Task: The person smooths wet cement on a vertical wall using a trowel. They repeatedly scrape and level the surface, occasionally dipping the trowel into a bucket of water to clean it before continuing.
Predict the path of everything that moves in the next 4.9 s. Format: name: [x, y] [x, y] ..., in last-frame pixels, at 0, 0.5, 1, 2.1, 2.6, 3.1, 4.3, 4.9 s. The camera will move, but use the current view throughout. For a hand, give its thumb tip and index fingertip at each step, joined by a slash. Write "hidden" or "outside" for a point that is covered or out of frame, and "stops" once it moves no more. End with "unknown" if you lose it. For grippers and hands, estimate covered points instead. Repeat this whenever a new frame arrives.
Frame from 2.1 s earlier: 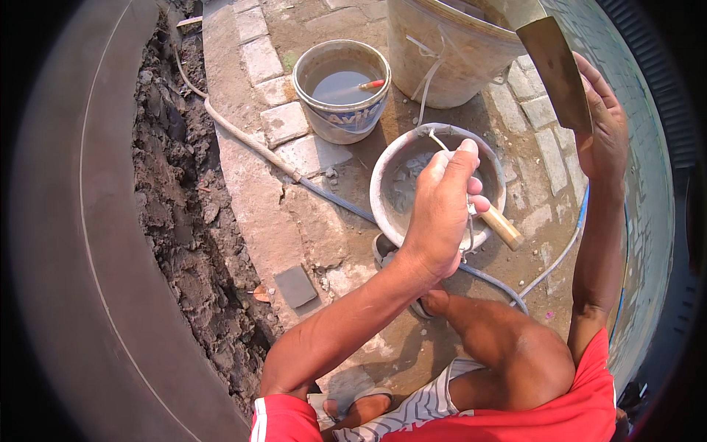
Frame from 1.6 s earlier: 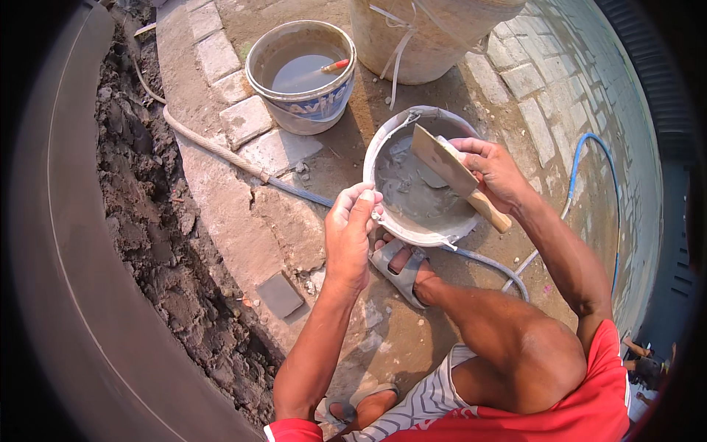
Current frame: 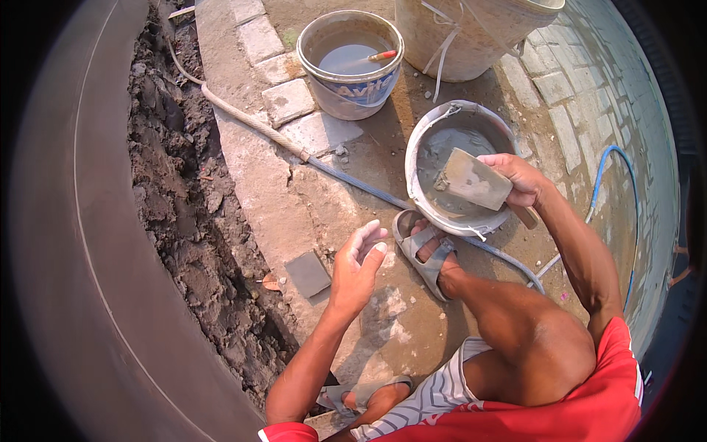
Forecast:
small rectangular finishing trowel: [476, 179] [276, 206] [125, 281] [124, 272] [112, 264] [108, 288] [151, 276] [146, 264]
left hand: [387, 245]/[380, 223] [173, 399]/[148, 382] unknown
right hand: [482, 169]/[466, 167] [275, 206]/[260, 186] [133, 285]/[123, 274] [132, 275]/[121, 265] [111, 265]/[99, 253] [102, 286]/[93, 276] [151, 274]/[141, 264] [147, 260]/[134, 251]

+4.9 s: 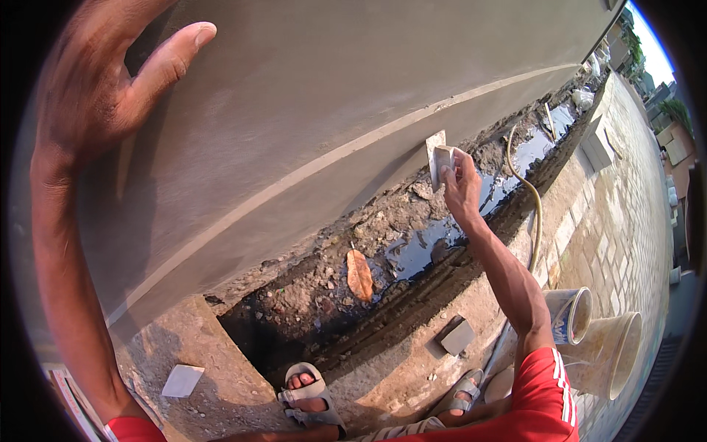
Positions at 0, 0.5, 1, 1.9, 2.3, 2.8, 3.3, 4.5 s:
small rectangular finishing trowel: [440, 160] [471, 108] [384, 159] [415, 161] [431, 158] [404, 172] [474, 111] [471, 134]
right hand: [448, 166]/[455, 149] [484, 108]/[485, 90] [413, 158]/[403, 129] [422, 164]/[434, 146] [435, 167]/[446, 148] [412, 180]/[421, 158] [487, 110]/[488, 92] [479, 133]/[478, 124]

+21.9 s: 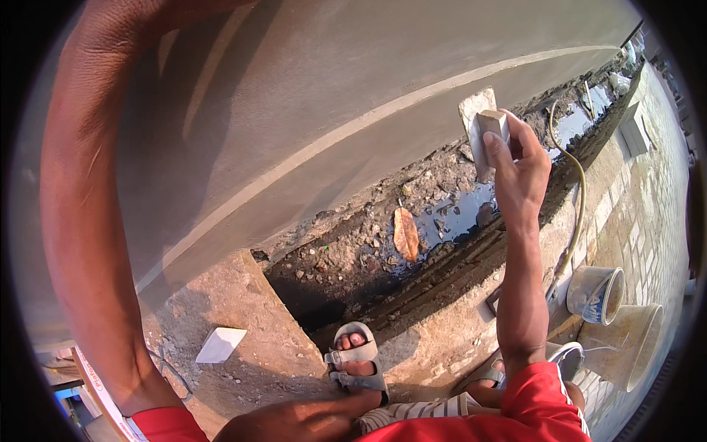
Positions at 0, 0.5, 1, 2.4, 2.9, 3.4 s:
small rectangular finishing trowel: [485, 130] [424, 104] [444, 141] [514, 66] [488, 73] [516, 66]
right hand: [490, 136]/[500, 116] [439, 96]/[444, 95] [453, 132]/[453, 117] [527, 62]/[525, 53] [499, 67]/[500, 67] [528, 63]/[526, 55]

